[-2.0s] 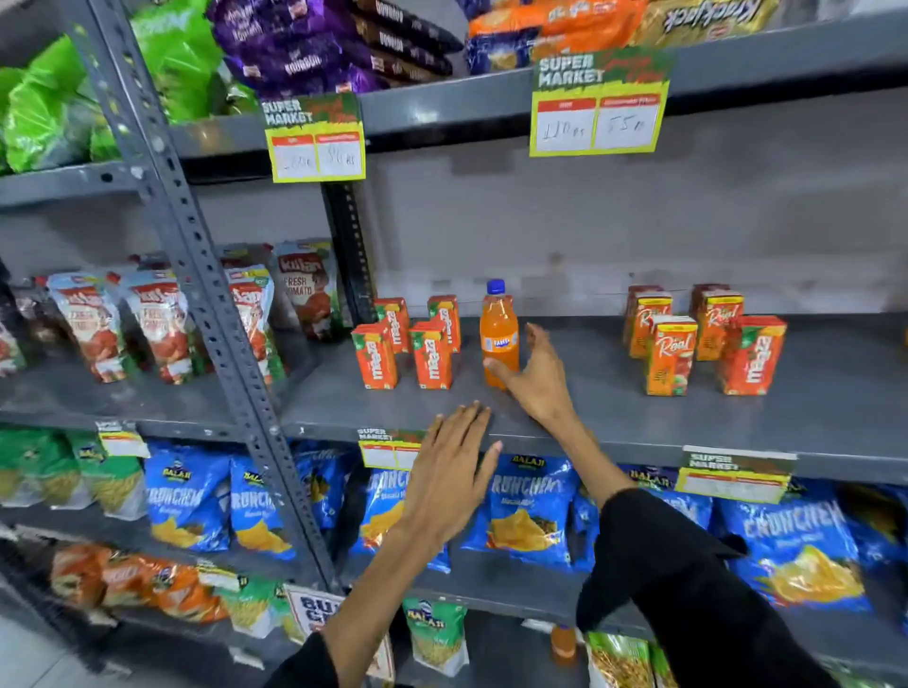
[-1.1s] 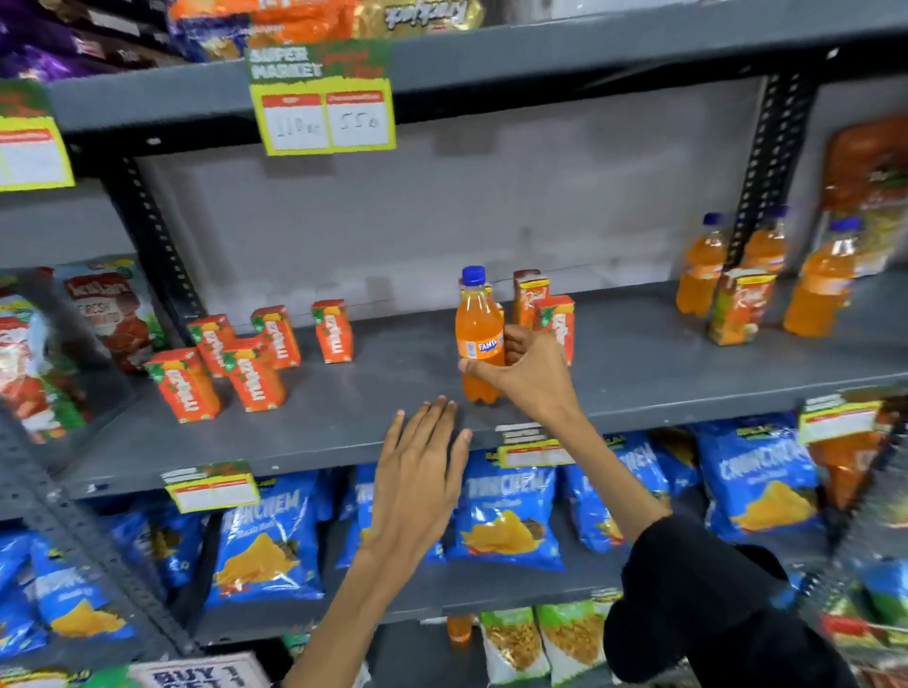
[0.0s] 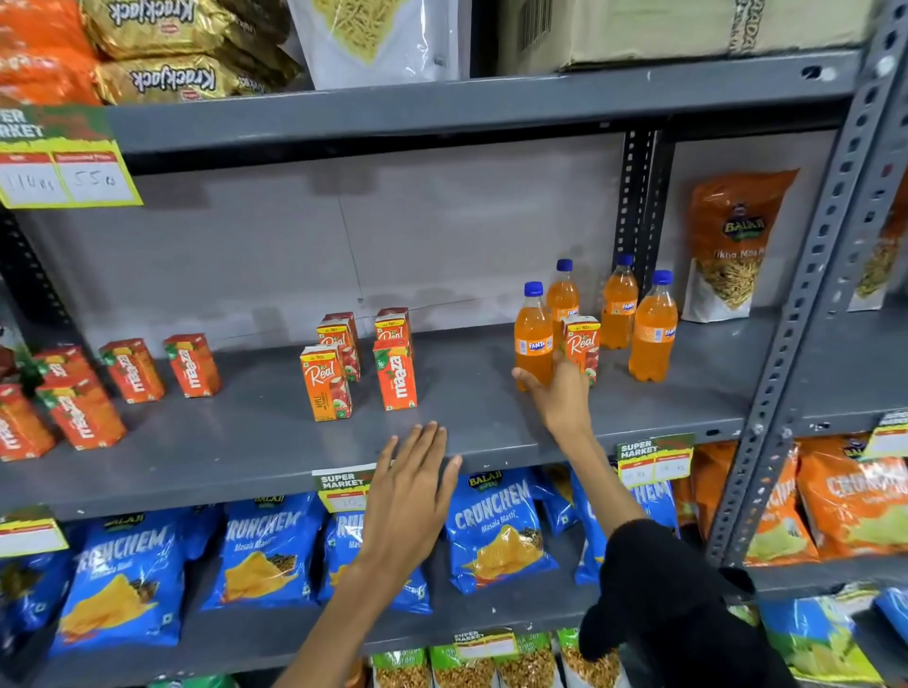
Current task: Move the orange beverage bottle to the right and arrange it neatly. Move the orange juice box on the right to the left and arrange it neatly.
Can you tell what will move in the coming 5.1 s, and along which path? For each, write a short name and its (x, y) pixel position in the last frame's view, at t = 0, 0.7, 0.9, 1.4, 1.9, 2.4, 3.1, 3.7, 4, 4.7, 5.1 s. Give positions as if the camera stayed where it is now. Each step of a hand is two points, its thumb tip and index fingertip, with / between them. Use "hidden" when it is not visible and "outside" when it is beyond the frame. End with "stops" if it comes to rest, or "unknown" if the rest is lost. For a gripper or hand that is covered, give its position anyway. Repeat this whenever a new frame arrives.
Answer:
Maaza juice box: (396, 374) (396, 374) (395, 367) (333, 394) (164, 401) (158, 402) stops
Real juice box: (582, 346) (582, 346) (582, 346) (582, 346) (582, 346) (582, 346) (582, 346) (580, 344) (583, 346) (416, 377) (394, 373)
left hand: (454, 459)/(439, 432) (349, 466)/(330, 436) (340, 469)/(324, 437) (264, 489)/(252, 455) (117, 505)/(116, 470) (113, 505)/(120, 470) (319, 494)/(303, 454) (448, 458)/(418, 432) (448, 458)/(420, 434) (379, 472)/(356, 441) (379, 473)/(357, 446)
right hand: (516, 369)/(538, 355) (377, 397)/(411, 380) (372, 391)/(399, 378) (304, 416)/(337, 408) (126, 425)/(167, 417) (123, 426)/(184, 399) (334, 416)/(364, 393) (559, 373)/(603, 350) (565, 373)/(591, 357) (387, 402)/(421, 384) (371, 398)/(407, 375)

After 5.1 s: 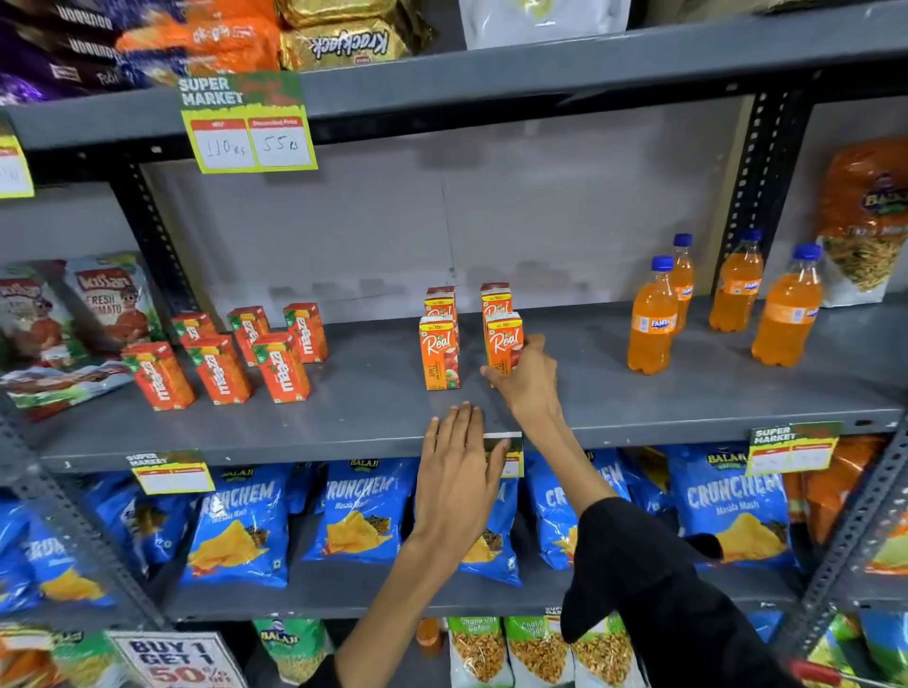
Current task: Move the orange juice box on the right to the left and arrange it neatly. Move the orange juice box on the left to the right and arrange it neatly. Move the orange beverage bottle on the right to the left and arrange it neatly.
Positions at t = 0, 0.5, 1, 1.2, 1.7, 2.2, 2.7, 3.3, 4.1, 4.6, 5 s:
left hand: (500, 441)/(473, 414) (496, 440)/(469, 404) (226, 423)/(214, 399) (205, 397)/(178, 378) (233, 390)/(193, 378) (231, 391)/(193, 382) (238, 389)/(196, 380) (432, 387)/(395, 371) (460, 369)/(421, 358) (468, 367)/(416, 349) (633, 346)/(597, 323)
right hand: (481, 370)/(516, 349) (502, 379)/(530, 350) (279, 411)/(313, 374) (254, 399)/(303, 366) (265, 392)/(311, 369) (264, 387)/(307, 361) (259, 392)/(313, 361) (462, 359)/(476, 343) (481, 375)/(517, 356) (494, 375)/(529, 349) (683, 335)/(730, 306)

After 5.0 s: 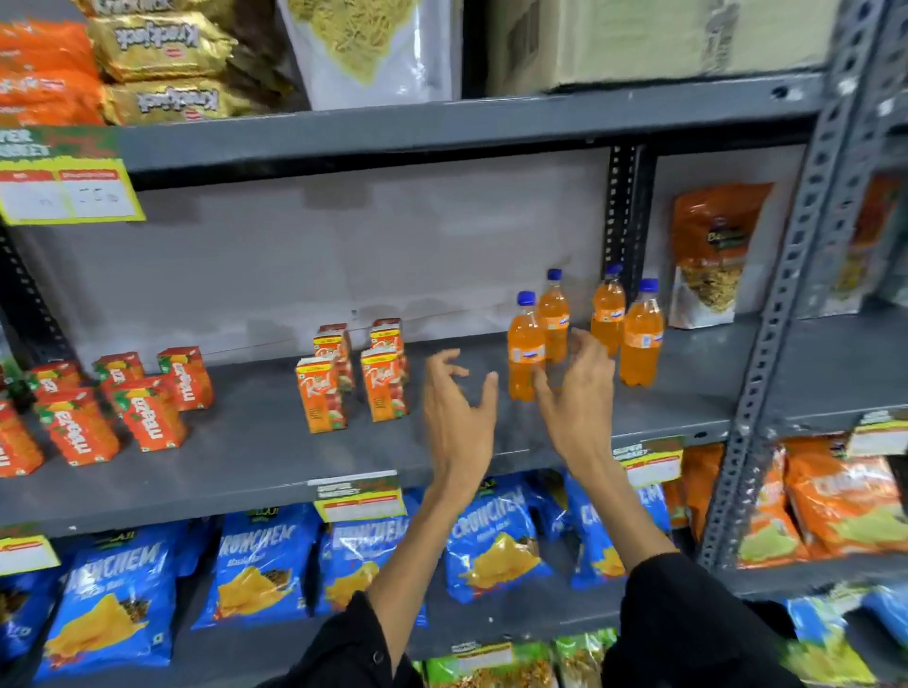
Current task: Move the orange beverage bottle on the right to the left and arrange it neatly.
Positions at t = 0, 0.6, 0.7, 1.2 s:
orange Fanta bottle: (526, 349) (526, 345) (543, 344) (573, 343)
left hand: (499, 377)/(466, 357) (560, 379)/(533, 364) (575, 379)/(546, 363) (610, 373)/(571, 352)
right hand: (545, 364)/(584, 336) (633, 365)/(650, 352) (634, 364)/(652, 349) (634, 362)/(660, 341)

